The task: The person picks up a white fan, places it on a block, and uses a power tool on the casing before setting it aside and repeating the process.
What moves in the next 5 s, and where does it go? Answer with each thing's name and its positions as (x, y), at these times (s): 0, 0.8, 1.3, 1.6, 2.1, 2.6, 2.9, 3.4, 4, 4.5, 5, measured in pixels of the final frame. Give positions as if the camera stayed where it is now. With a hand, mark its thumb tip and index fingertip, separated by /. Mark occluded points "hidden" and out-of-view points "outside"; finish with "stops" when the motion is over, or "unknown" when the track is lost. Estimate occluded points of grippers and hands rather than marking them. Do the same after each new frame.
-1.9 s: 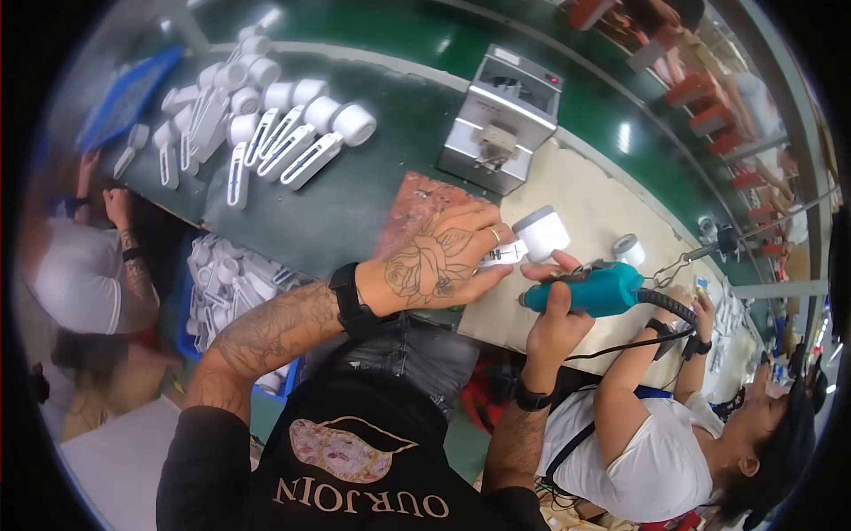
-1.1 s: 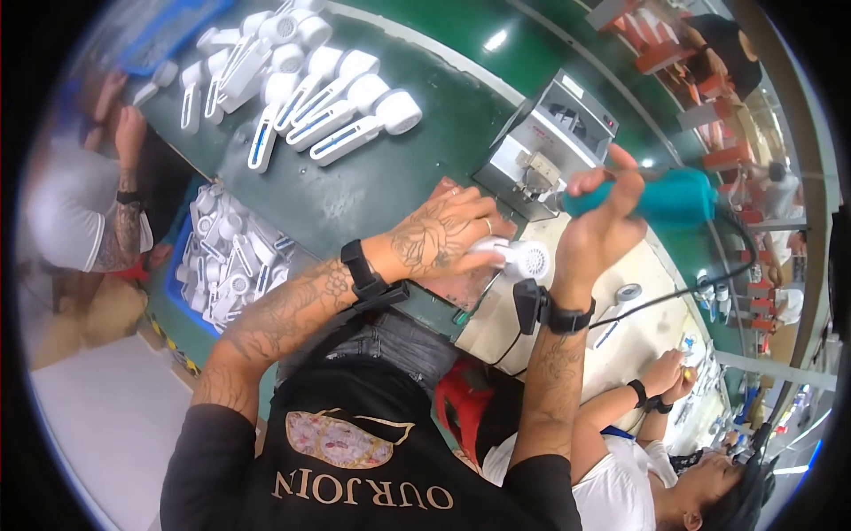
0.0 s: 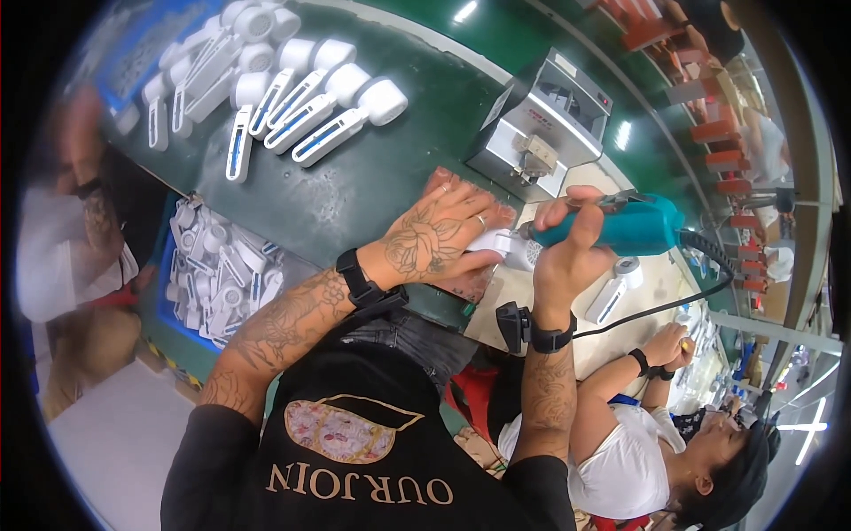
teal electric screwdriver: (612, 227) (605, 216) (619, 151) (627, 216) (603, 250) (612, 270) (619, 324) (583, 355) (596, 399) (604, 344) (634, 277)
white handheld fan: (500, 244) (503, 248) (500, 243) (506, 244) (499, 241) (516, 258) (360, 142) (198, 117) (214, 153) stops
white handheld fan: (616, 289) (616, 289) (616, 289) (616, 289) (616, 289) (616, 289) (616, 289) (616, 289) (617, 265) (542, 262) (504, 235)
left hand: (495, 260)/(497, 221) (494, 258)/(496, 217) (490, 254)/(502, 223) (489, 248)/(501, 214) (489, 249)/(500, 216) (486, 265)/(500, 241) (316, 175)/(305, 149) (231, 101)/(209, 80) (614, 280)/(609, 252) (520, 263)/(528, 241) (486, 239)/(494, 215)
right hand: (598, 209)/(572, 191) (587, 196)/(565, 196) (598, 129)/(577, 127) (617, 194)/(585, 178) (584, 239)/(563, 221) (601, 254)/(580, 236) (632, 331)/(602, 289) (557, 358)/(554, 310) (572, 401)/(570, 357) (583, 347)/(568, 302) (631, 287)/(589, 228)

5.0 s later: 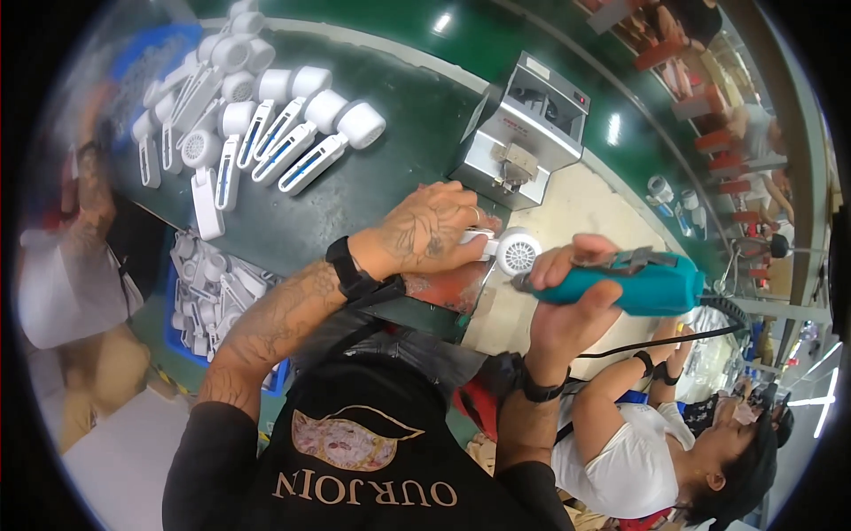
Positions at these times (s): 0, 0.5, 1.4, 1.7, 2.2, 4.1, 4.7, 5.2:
teal electric screwdriver: (621, 283) (584, 136) (566, 215) (563, 207) (579, 146) (608, 356) (603, 300) (601, 282)
white handheld fan: (493, 246) (485, 251) (486, 252) (484, 251) (483, 252) (187, 164) (140, 177) (145, 167)
left hand: (475, 251)/(481, 227) (483, 268)/(492, 231) (483, 267)/(491, 226) (484, 265)/(489, 224) (482, 266)/(491, 230) (200, 183)/(176, 169) (166, 184)/(142, 179) unknown
right hand: (616, 294)/(573, 235) (572, 127)/(553, 126) (566, 212)/(547, 209) (562, 205)/(542, 208) (568, 129)/(554, 129) (614, 321)/(600, 292) (582, 275)/(596, 253) (572, 273)/(597, 258)

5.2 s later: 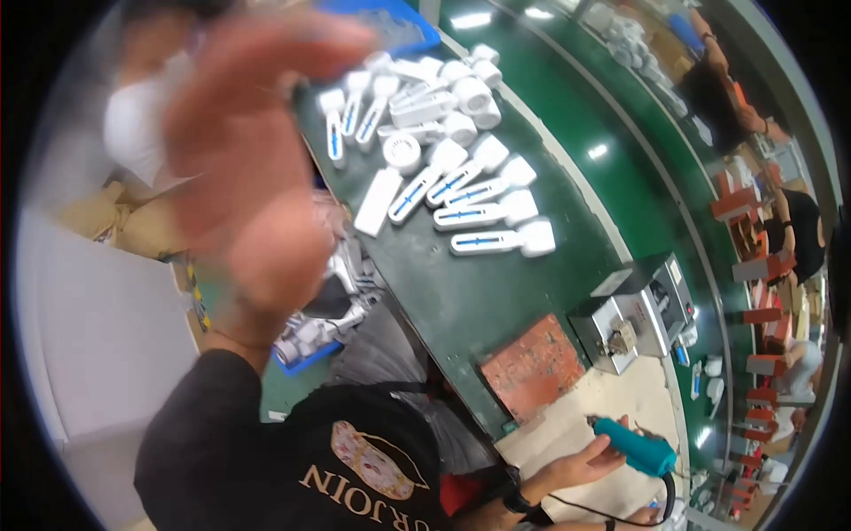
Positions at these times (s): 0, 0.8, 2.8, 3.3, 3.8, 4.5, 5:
teal electric screwdriver: (637, 446) (646, 415) stops
left hand: (290, 124)/(288, 36) (480, 32)/(444, 3) unknown
right hand: (609, 432)/(630, 430) (549, 440)/(567, 434) unknown

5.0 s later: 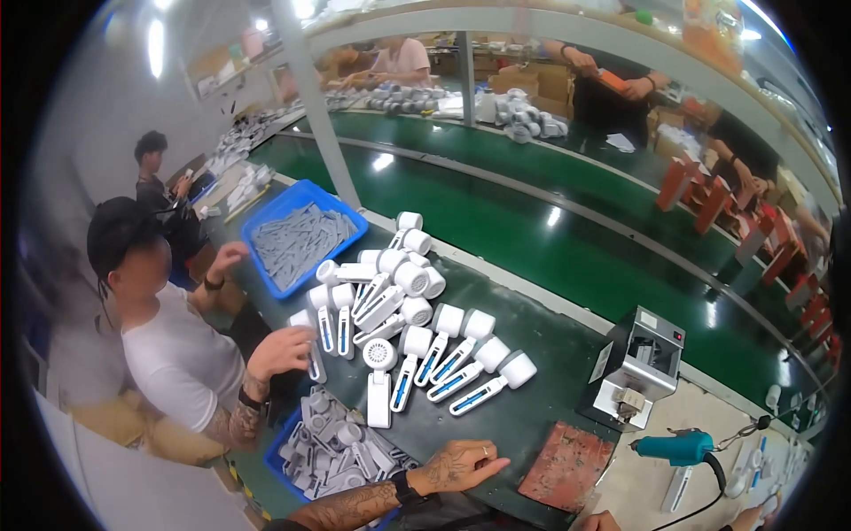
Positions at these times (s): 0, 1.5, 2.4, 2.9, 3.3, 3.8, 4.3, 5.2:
left hand: (502, 461)/(485, 464) (509, 453)/(488, 455) (507, 447)/(495, 447) (510, 449)/(501, 445) (512, 446)/(501, 442) (505, 446)/(495, 444) (498, 447)/(483, 448) outside/(549, 525)
right hand: (583, 517)/(583, 524) (588, 499)/(592, 493) (590, 496)/(597, 486) (597, 494)/(602, 483) (594, 497)/(597, 489) (592, 497)/(594, 489) (593, 493)/(595, 487) (539, 475)/(551, 455)

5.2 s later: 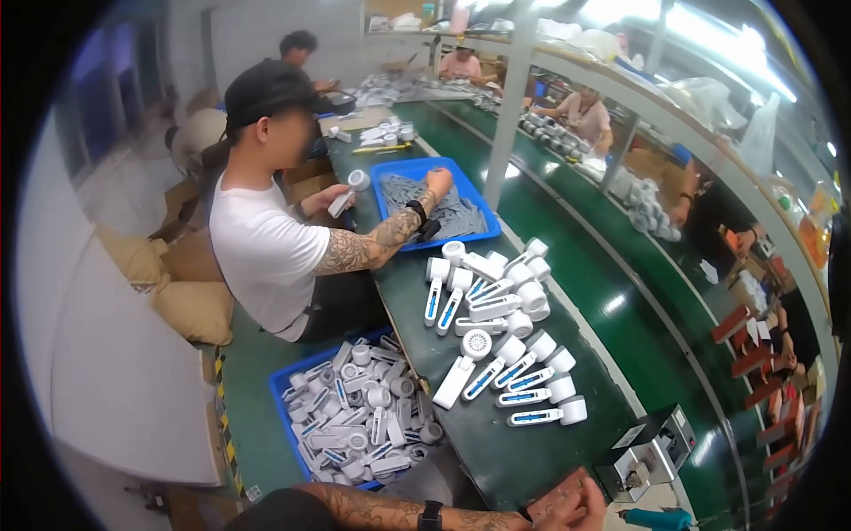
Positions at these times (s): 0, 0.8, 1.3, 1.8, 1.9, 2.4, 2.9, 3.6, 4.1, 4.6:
left hand: outside outside outside outside (544, 504)/(543, 505) (570, 453)/(564, 458) (573, 460)/(569, 471) (575, 454)/(570, 464) (576, 453)/(565, 467) (574, 462)/(560, 475)
right hand: (575, 495)/(591, 482) (551, 427)/(560, 415) (560, 472)/(550, 467) (584, 477)/(574, 471) (589, 492)/(581, 486) (449, 529)/(480, 512) outside/(457, 524) outside/(457, 524) (463, 529)/(472, 516) (500, 518)/(497, 509)

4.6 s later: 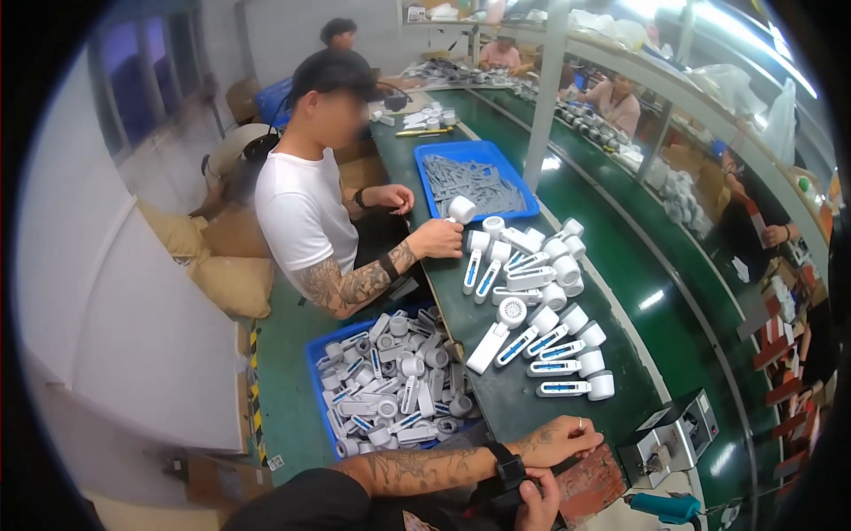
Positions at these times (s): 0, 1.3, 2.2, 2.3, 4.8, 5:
left hand: (600, 434)/(586, 448) (605, 415)/(594, 429) (616, 420)/(601, 433) (616, 419)/(601, 433) (556, 441)/(544, 443) (557, 443)/(545, 443)
right hand: (523, 483)/(521, 474) (471, 483)/(491, 472) (475, 485)/(496, 476) (477, 484)/(497, 476) unknown

